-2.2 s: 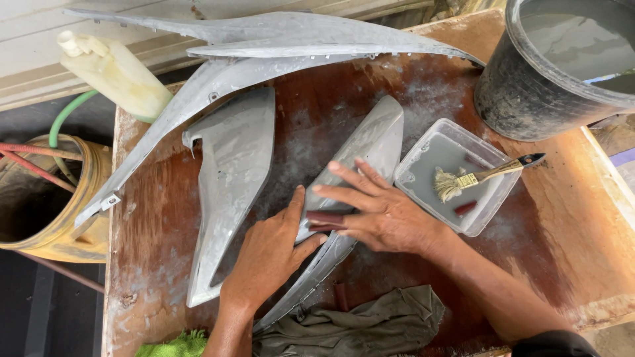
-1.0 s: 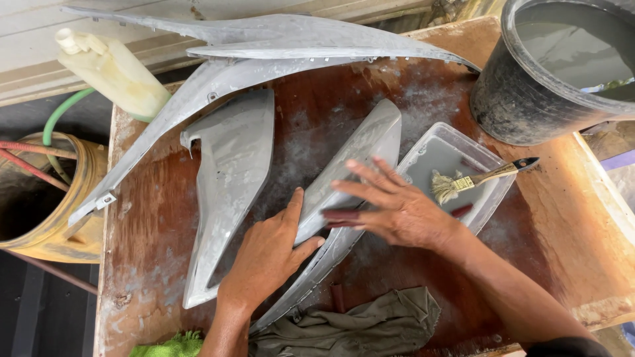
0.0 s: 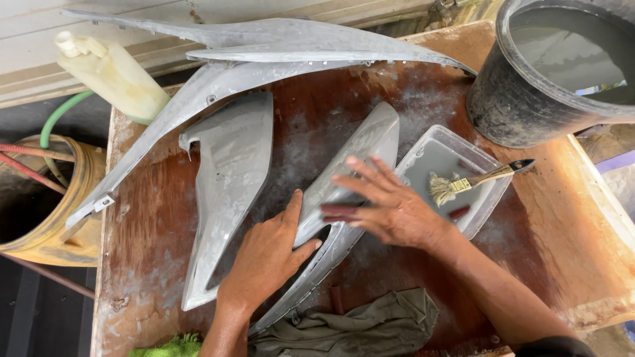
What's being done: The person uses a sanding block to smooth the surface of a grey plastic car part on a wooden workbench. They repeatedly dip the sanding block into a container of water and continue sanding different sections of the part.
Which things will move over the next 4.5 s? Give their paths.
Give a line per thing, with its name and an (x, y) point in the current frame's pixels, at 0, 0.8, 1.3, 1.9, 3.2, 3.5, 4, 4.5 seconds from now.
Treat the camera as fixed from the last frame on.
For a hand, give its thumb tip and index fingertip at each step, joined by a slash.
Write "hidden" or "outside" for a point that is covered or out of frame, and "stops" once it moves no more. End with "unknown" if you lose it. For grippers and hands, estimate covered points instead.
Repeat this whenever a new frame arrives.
dark red sanding block: (339, 212) (325, 227) (323, 232) (312, 253) (350, 223) (332, 236) (330, 228) (340, 207)
grey zigzag-shaped plastic body panel: (316, 205) (313, 209) (305, 219) (302, 227) (316, 213) (314, 213) (316, 209) (316, 200)
left hand: (313, 245)/(293, 194) (299, 246)/(288, 208) (277, 223)/(291, 218) (276, 226)/(283, 258) (283, 229)/(295, 249) (281, 225)/(295, 243) (297, 240)/(294, 215) (315, 230)/(294, 205)
right hand: (351, 221)/(330, 209) (340, 238)/(318, 225) (339, 240)/(313, 234) (326, 260)/(300, 253) (356, 239)/(339, 223) (339, 248)/(321, 236) (333, 243)/(319, 220) (343, 224)/(330, 207)

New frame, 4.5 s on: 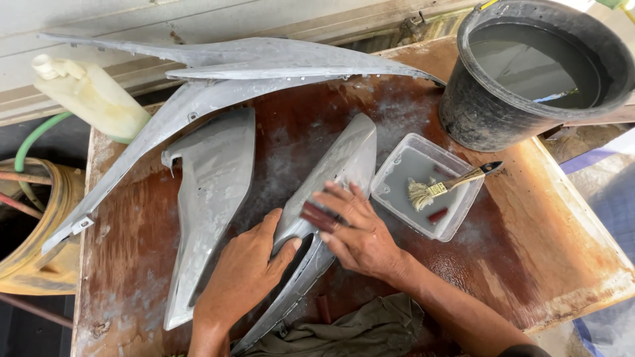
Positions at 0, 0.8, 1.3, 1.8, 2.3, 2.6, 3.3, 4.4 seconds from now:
dark red sanding block: (319, 217) (333, 178) (313, 187) (335, 162) (332, 165) (373, 163) (440, 173) (440, 177)
paintbrush with black-tipped wooden handle: (450, 184) (450, 184) (450, 184) (450, 184) (450, 184) (450, 184) (441, 188) (437, 186)
grey zigzag-shaped plastic body panel: (296, 211) (307, 217) (307, 219) (307, 218) (309, 212) (306, 211) (290, 206) (290, 206)
left hand: (295, 240)/(274, 217) (302, 241)/(278, 236) (302, 243)/(277, 242) (299, 240)/(275, 242) (300, 238)/(283, 204) (302, 237)/(279, 202) (413, 235)/(399, 199) (413, 201)/(416, 188)
right hand: (323, 234)/(309, 217) (336, 190)/(326, 178) (313, 200)/(310, 201) (337, 172)/(330, 170) (333, 179)/(324, 167) (377, 177)/(364, 162) (449, 192)/(448, 185) (436, 196)/(434, 192)

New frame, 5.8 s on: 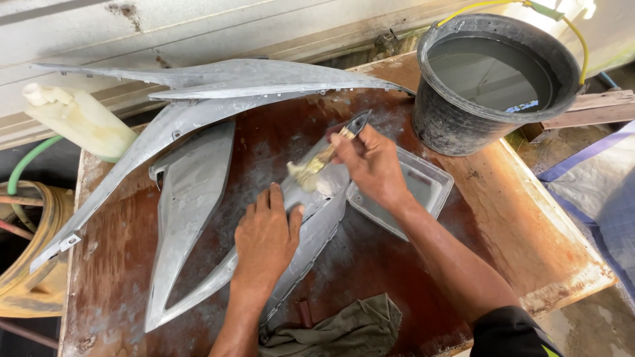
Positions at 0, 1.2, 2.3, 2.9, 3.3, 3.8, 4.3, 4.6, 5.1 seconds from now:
dark red sanding block: hidden (266, 177) hidden hidden hidden (390, 211) (404, 215) (424, 219) (430, 208)
paintbrush with black-tipped wooden handle: (327, 154) (266, 197) (385, 158) (410, 177) (417, 179) (458, 179) stops
clear square plastic container: (400, 191) (400, 191) (400, 191) (400, 191) (400, 191) (408, 187) (413, 189) (429, 193) (447, 184)
grey zigzag-shaped plastic body panel: (288, 210) (279, 224) (294, 216) (294, 209) stops
left hand: (299, 209)/(274, 188) (282, 260)/(233, 215) (306, 225)/(280, 195) (309, 215)/(283, 187) (307, 213)/(282, 189) (305, 211)/(277, 186) (301, 209)/(278, 186) (300, 209)/(277, 186) (297, 206)/(280, 187)
right hand: (332, 139)/(334, 141) (270, 193)/(271, 191) (393, 144)/(397, 156) (414, 160)/(434, 179) (430, 165)/(450, 189) (386, 228)/(401, 218) (402, 227)/(416, 231) (420, 232)/(435, 234) (425, 220)/(437, 221)

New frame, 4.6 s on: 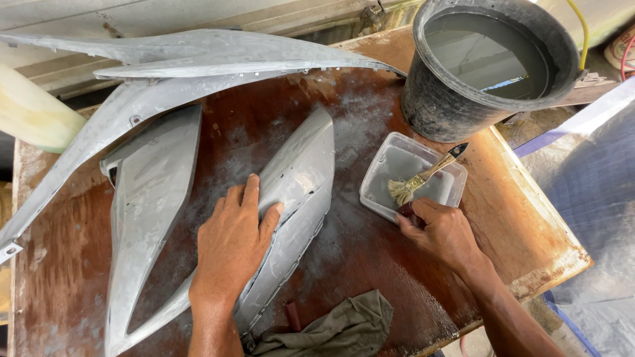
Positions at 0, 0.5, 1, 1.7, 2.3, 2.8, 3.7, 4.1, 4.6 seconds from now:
dark red sanding block: (407, 209) (413, 198) (320, 170) (307, 178) (331, 150) (320, 156) (320, 141) (328, 135) (339, 134)
clear square plastic container: (413, 182) (432, 173) (430, 182) stops
left hand: (277, 206)/(250, 180) (273, 202)/(253, 181) (287, 212)/(254, 176) stops
right hand: (403, 222)/(418, 224) (408, 210)/(420, 210) (311, 200)/(317, 162) (304, 211)/(304, 169) (321, 174)/(331, 143) (316, 181)/(320, 147) (324, 161)/(315, 136) (329, 155)/(324, 130) (335, 151)/(339, 130)

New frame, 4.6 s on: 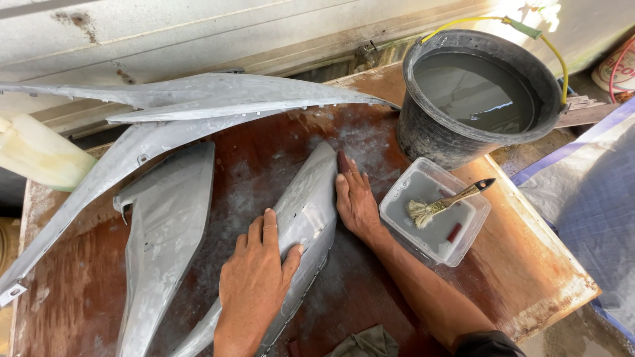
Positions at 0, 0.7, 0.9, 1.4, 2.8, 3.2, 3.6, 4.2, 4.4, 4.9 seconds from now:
dark red sanding block: (342, 163) (339, 168) (339, 165) (341, 172) (339, 206) (334, 219) (332, 219) (315, 224) (318, 215) (325, 201)
left hand: (298, 245)/(264, 215) (297, 244)/(263, 214) (297, 245)/(263, 215) (297, 244)/(263, 214) (294, 242)/(263, 215) (293, 241)/(262, 216) (291, 241)/(263, 216) (285, 239)/(264, 217) stops
right hand: (340, 180)/(343, 159) (339, 188)/(339, 161) (339, 184)/(337, 156) (339, 193)/(339, 168) (335, 231)/(337, 199) (332, 244)/(332, 218) (331, 240)/(327, 212) (315, 262)/(312, 214) (318, 248)/(319, 205) (322, 229)/(324, 191)

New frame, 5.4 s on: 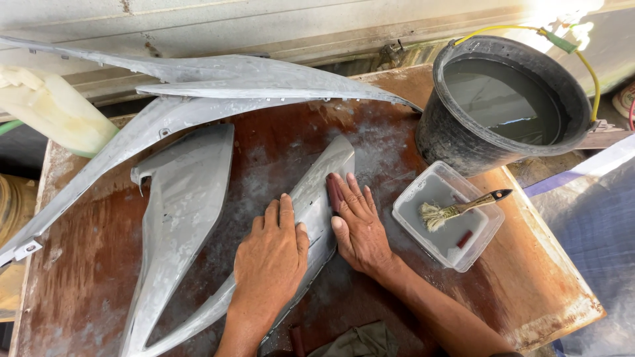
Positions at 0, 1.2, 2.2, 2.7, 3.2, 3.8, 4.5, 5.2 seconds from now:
dark red sanding block: (334, 191) (319, 201) (358, 160) (356, 203) (357, 197) (358, 189) (360, 152) (354, 217)
right hand: (332, 219)/(330, 183) (324, 230)/(313, 195) (351, 179)/(357, 159) (346, 223)/(357, 198) (350, 216)/(356, 193) (346, 204)/(358, 184) (359, 164)/(360, 147) (346, 238)/(351, 211)

